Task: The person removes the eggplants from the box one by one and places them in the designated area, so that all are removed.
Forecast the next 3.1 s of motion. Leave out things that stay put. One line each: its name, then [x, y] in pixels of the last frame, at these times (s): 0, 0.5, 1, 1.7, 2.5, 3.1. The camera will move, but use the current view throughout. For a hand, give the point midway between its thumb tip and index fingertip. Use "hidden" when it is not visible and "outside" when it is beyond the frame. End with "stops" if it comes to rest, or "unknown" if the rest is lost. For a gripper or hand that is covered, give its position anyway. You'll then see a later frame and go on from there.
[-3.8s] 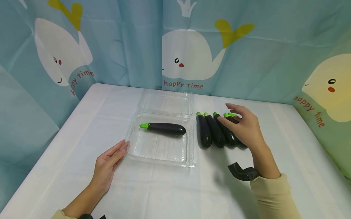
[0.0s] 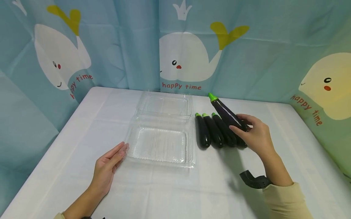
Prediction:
dark purple eggplant with green stem: [228, 115] [246, 116] [255, 118] [259, 122] [257, 125] hidden
right hand: [240, 122] [258, 122] [267, 124] [271, 127] [270, 130] unknown

